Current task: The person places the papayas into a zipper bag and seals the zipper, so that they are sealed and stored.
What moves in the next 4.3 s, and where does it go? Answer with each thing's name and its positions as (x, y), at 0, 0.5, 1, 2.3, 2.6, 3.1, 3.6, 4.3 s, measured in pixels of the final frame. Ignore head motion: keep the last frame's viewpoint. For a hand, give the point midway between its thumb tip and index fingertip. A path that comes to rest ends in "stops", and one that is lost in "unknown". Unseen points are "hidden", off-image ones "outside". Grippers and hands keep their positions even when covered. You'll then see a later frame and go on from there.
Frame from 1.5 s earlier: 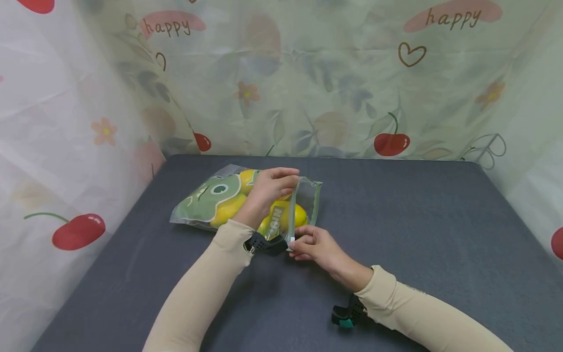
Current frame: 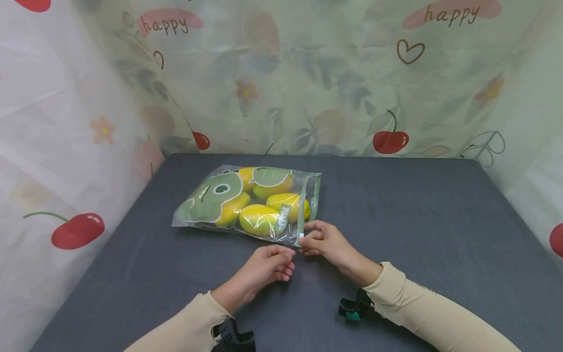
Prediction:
clear zipper bag with green dinosaur print, containing papayas: (250, 202) (250, 202) (250, 202) (255, 204) (263, 203) stops
left hand: (294, 252) (292, 238) (295, 237) (299, 247) (302, 247) (301, 248) (302, 254) (274, 244)
right hand: (300, 234) (300, 234) (299, 237) (315, 194) (325, 185) (331, 182) (331, 182) (329, 190)

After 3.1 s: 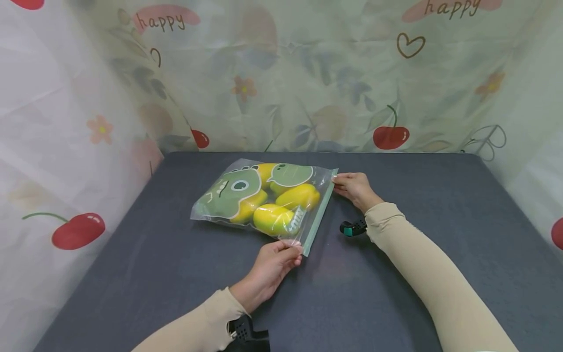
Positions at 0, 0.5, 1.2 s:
left hand: (302, 245) (303, 251) (275, 242)

